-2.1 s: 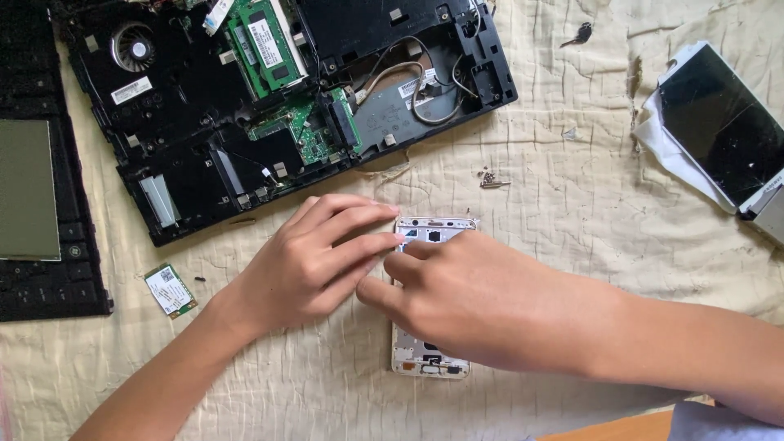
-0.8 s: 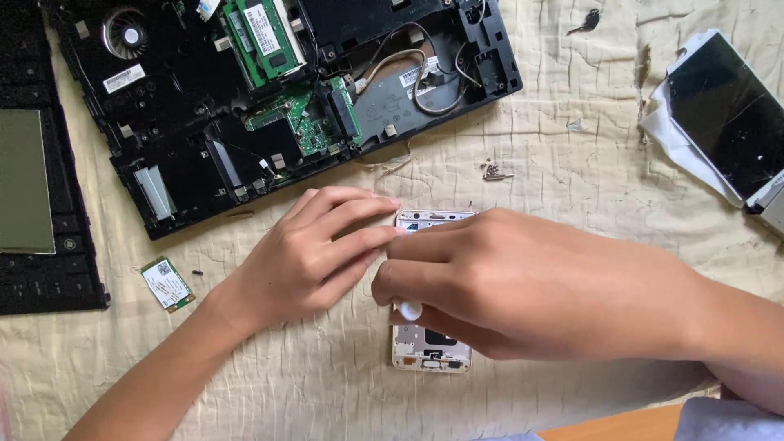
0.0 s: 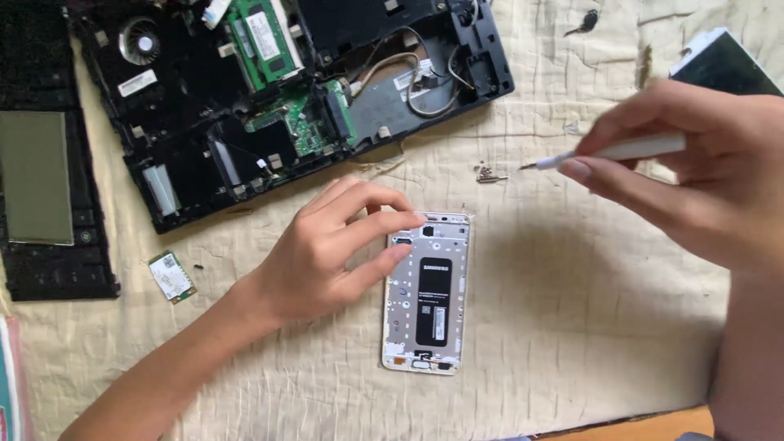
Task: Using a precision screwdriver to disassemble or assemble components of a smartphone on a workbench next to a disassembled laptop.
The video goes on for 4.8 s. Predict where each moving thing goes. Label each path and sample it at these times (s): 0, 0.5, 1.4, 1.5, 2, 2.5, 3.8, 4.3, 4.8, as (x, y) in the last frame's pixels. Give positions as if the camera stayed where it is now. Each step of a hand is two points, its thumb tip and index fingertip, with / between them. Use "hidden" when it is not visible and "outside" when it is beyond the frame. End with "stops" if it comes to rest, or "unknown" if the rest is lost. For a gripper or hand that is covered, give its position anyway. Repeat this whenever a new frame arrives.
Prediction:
white precision screwdriver: (606, 152) (580, 164) (564, 178) (564, 177) (551, 192) (543, 202) (532, 206) (523, 196) (520, 185)
left hand: (410, 248)/(417, 225) (516, 200)/(500, 187) (484, 189)/(467, 191) (480, 182)/(469, 189) (473, 185)/(476, 188) (482, 194)/(484, 189) (485, 202)/(488, 197) (466, 188)/(462, 191) (457, 177)/(443, 180)
right hand: (565, 162)/(586, 151) (541, 172)/(559, 175) (534, 183)/(549, 185) (533, 178)/(549, 183) (523, 190)/(534, 193) (514, 203)/(536, 198) (503, 204)/(525, 205) (514, 206)/(515, 191) (509, 201)/(508, 178)

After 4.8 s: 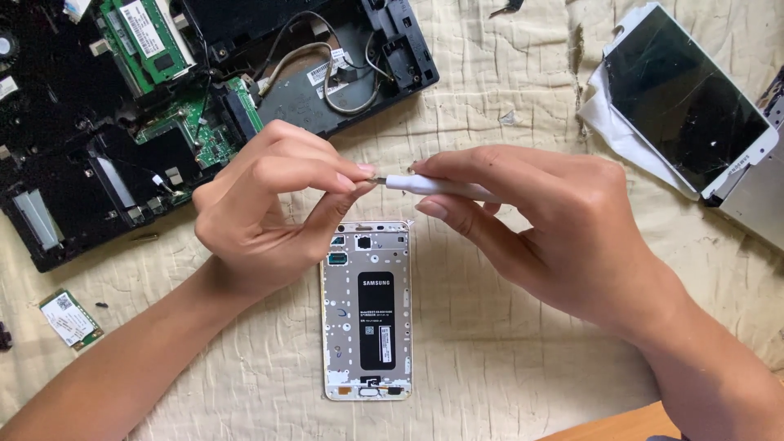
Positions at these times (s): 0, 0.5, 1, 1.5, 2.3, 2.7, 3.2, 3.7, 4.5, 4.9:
white precision screwdriver: (441, 186) (438, 185) (446, 184) (446, 187) (444, 184) (433, 182) (413, 185) (431, 191) (457, 193) (456, 196)
left hand: (369, 179)/(349, 184) (372, 182)/(354, 182) (372, 178)/(355, 186) (367, 180)/(350, 188) (361, 177)/(341, 186) (359, 175)/(341, 179) (355, 179)/(335, 188) (359, 179)/(339, 196) (365, 197)/(360, 214) (361, 196)/(359, 216)
right hand: (430, 205)/(428, 179) (428, 203)/(430, 183) (433, 195)/(435, 183) (440, 193)/(429, 192) (432, 193)/(424, 191) (418, 194)/(424, 173) (416, 193)/(417, 177) (421, 202)/(418, 189) (426, 194)/(430, 222) (424, 196)/(429, 223)

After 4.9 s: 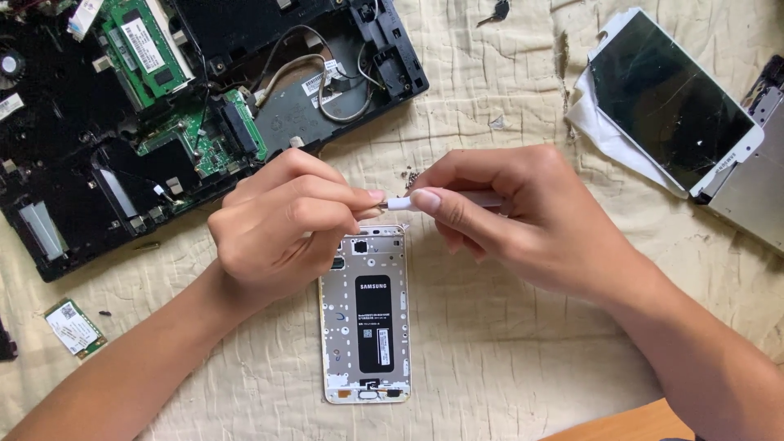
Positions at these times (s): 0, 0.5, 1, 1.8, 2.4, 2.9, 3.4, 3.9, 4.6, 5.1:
white precision screwdriver: (446, 201) (447, 202) (447, 205) (448, 207) (441, 203) (453, 205) (432, 239) (422, 233) (419, 231) (424, 243)
left hand: (353, 204)/(353, 223) (355, 205)/(358, 225) (357, 212)/(361, 227) (365, 200)/(363, 222) (402, 217)/(365, 192) (355, 271)/(364, 208) (365, 238)/(380, 220) (376, 216)/(380, 220) (374, 234)/(392, 215) (407, 247)/(402, 234)
right hand: (415, 202)/(420, 228) (415, 202)/(421, 230) (412, 204)/(415, 231) (406, 200)/(414, 236) (414, 206)/(413, 214) (425, 224)/(429, 207) (399, 248)/(426, 241) (394, 242)/(419, 235) (383, 247)/(419, 232) (374, 254)/(448, 251)

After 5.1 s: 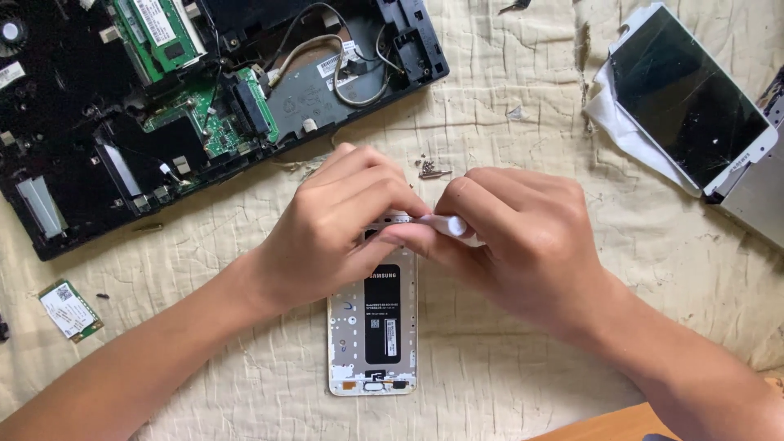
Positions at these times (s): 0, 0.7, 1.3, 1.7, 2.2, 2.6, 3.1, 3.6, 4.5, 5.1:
white precision screwdriver: (443, 224) (418, 224) (426, 233) (420, 229) (431, 219) (425, 220) (416, 219) stops
left hand: (427, 227)/(420, 215) (425, 238)/(427, 203) (417, 215)/(421, 229) (418, 229)/(418, 224) (437, 247)/(449, 204) (428, 226)/(429, 231) (428, 235)/(424, 216) (408, 212)/(427, 231) (409, 206)/(430, 207) (418, 212)/(421, 214)
right hand: (391, 234)/(467, 233) (411, 224)/(436, 226) (431, 241)/(420, 216) (381, 246)/(463, 251) (406, 222)/(452, 218) (423, 226)/(416, 203) (401, 227)/(441, 212) (429, 228)/(413, 202) (409, 227)/(404, 191) (424, 226)/(428, 205)

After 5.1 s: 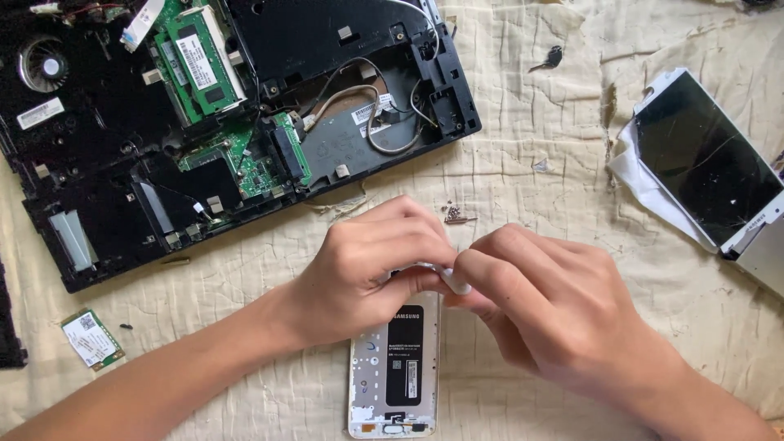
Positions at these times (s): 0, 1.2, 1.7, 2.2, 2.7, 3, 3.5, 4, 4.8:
white precision screwdriver: (454, 281) (467, 269) (457, 269) (510, 244) (509, 210) (510, 210) (505, 207) (506, 222) (499, 227)
left hand: (450, 267)/(455, 273) (450, 263)/(474, 260) (467, 285)/(467, 266) (457, 279)/(456, 236) (430, 232)/(430, 229) (439, 245)/(437, 239) (419, 224)/(418, 233) (427, 233)/(419, 237) (399, 216)/(414, 222)
right hand: (463, 290)/(463, 266) (445, 275)/(464, 240) (469, 254)/(465, 265) (524, 238)/(529, 227) (521, 193)/(532, 198) (522, 199)/(529, 201) (520, 191)/(525, 197) (519, 216)/(524, 217) (508, 222)/(517, 221)

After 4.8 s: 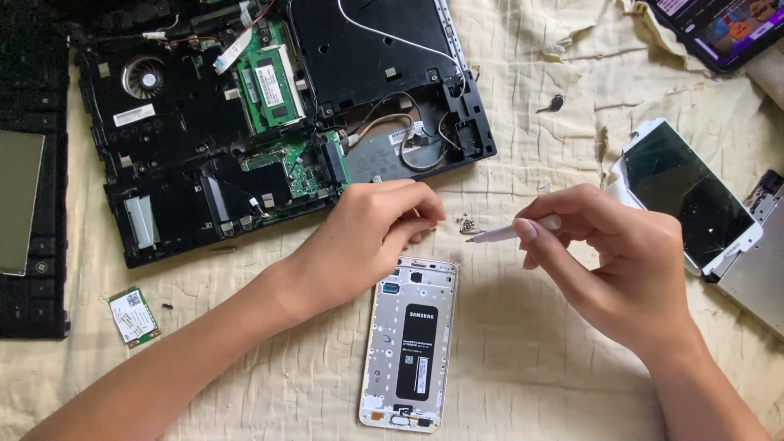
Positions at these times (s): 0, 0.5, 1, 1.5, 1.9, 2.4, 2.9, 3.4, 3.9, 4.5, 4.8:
white precision screwdriver: (512, 232) (502, 238) (505, 239) (494, 249) (492, 250) (501, 243) (510, 239) (501, 227) (488, 241) stops
left hand: (424, 223)/(437, 228) (436, 235)/(445, 241) (450, 236)/(416, 229) (442, 249)/(448, 236) (443, 247)/(448, 238) (426, 241)/(456, 239) (456, 254)/(459, 251) (436, 215)/(438, 205) (430, 221)/(433, 214) (433, 224)/(436, 216) (433, 229)/(440, 224)
right hand: (519, 227)/(527, 227) (507, 237)/(509, 232) (514, 238)/(518, 236) (496, 250)/(502, 247) (494, 253)/(499, 247) (507, 242)/(512, 237) (519, 233)/(528, 236) (511, 246)/(511, 222) (516, 232)/(479, 264) (519, 235)/(493, 257) (522, 236)/(498, 260)

